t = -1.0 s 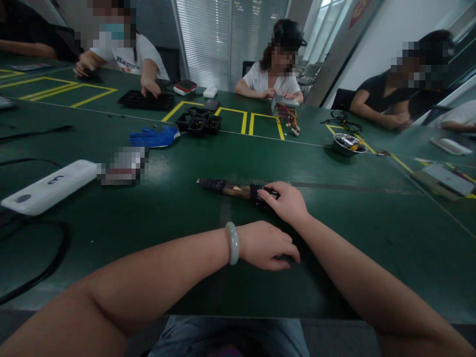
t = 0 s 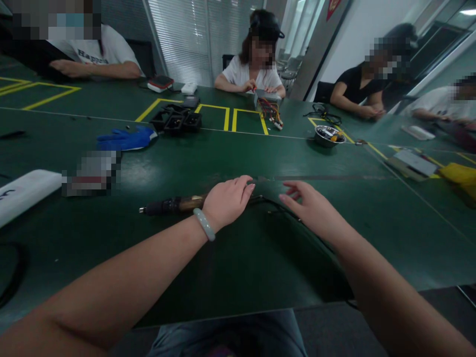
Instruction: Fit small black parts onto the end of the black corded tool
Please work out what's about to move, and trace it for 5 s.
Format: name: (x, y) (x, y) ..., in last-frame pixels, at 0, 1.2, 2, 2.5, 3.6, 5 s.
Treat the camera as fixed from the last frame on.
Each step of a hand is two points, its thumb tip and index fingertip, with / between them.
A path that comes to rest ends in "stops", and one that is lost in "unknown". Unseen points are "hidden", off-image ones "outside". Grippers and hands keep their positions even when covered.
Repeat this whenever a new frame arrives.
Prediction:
black corded electric screwdriver: (193, 203) (199, 204) (202, 205) (203, 206) (203, 205) (206, 208)
small black part: hidden (278, 195) (269, 224) (267, 211) (272, 210) (273, 206)
left hand: (254, 187)/(252, 182) (255, 207)/(262, 197) (259, 206)/(255, 206) (261, 207)/(258, 206) (255, 215)/(258, 200) (256, 214)/(261, 202)
right hand: (283, 198)/(285, 186) (283, 195)/(282, 198) (272, 230)/(269, 223) (271, 212)/(267, 206) (278, 216)/(270, 204) (279, 212)/(273, 204)

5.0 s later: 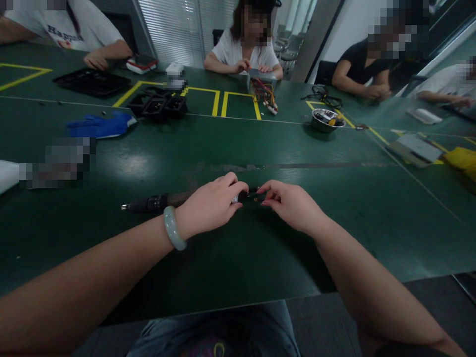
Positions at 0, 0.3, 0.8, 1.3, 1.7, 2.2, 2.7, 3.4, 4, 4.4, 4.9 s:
right hand: (267, 202)/(260, 194) (264, 201)/(258, 199) (263, 199)/(255, 196) (261, 199)/(251, 194) (261, 199)/(252, 195) (260, 199)/(252, 194) (258, 203)/(253, 200) (257, 201)/(253, 199) (256, 202)/(253, 198) (258, 199)/(250, 192) (259, 201)/(249, 187)

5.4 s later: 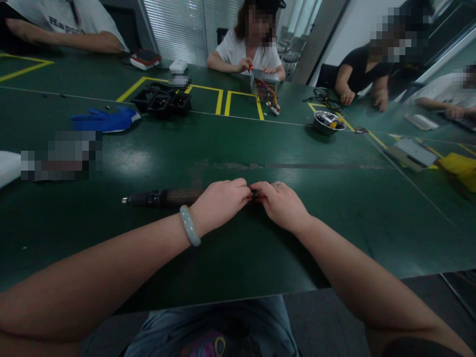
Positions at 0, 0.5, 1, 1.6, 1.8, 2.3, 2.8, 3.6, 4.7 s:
right hand: (262, 196)/(252, 189) (259, 195)/(257, 194) (258, 197)/(255, 198) (259, 194)/(256, 194) (257, 194)/(255, 195) (258, 194)/(257, 195) (260, 196)/(260, 197) stops

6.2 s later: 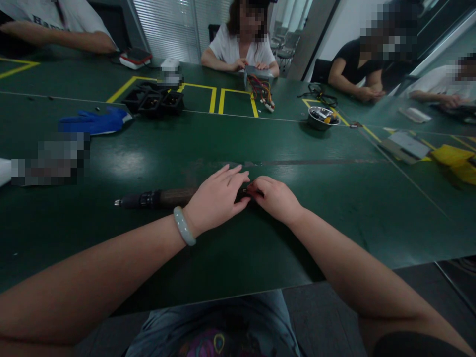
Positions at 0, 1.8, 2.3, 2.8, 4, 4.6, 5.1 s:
black corded electric screwdriver: (177, 198) hidden hidden hidden (196, 185) (194, 184) (180, 183)
left hand: (247, 199)/(250, 183) (247, 247)/(251, 246) (248, 273)/(277, 237) (248, 274)/(275, 238) (252, 256)/(267, 239) (243, 197)/(247, 180) (229, 202)/(234, 192)

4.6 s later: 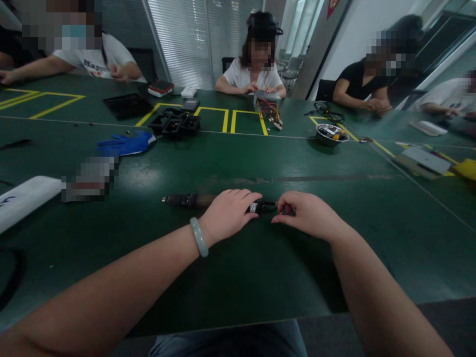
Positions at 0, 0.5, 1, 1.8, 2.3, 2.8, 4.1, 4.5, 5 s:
black corded electric screwdriver: (211, 202) (199, 202) stops
small black part: hidden hidden (289, 178) (261, 211) stops
left hand: (257, 215)/(261, 198) (244, 220)/(249, 210) (255, 214)/(253, 207) (256, 214)/(253, 207) (255, 215)/(253, 208) (248, 214)/(252, 209) stops
right hand: (276, 222)/(281, 213) (276, 227)/(279, 226) (291, 180)/(292, 181) (263, 214)/(265, 212) (263, 213)/(263, 212) (261, 214)/(264, 214) (265, 214)/(259, 209) stops

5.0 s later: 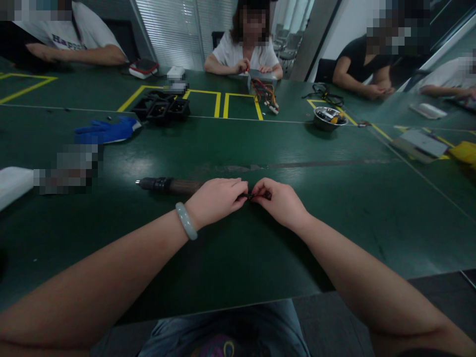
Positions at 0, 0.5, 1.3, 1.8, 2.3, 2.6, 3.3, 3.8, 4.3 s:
left hand: (244, 199)/(246, 194) (244, 200)/(248, 194) (245, 199)/(246, 195) (245, 199)/(247, 195) (246, 199)/(247, 193) (247, 198)/(250, 194) (248, 199)/(247, 198) (245, 198)/(247, 187) (246, 207)/(252, 207)
right hand: (256, 199)/(255, 195) (254, 199)/(257, 195) (255, 197)/(267, 199) (256, 199)/(267, 202) (256, 197)/(264, 198) (256, 198)/(258, 195) (260, 194)/(258, 195) (254, 195)/(251, 184) (254, 191)/(246, 187)

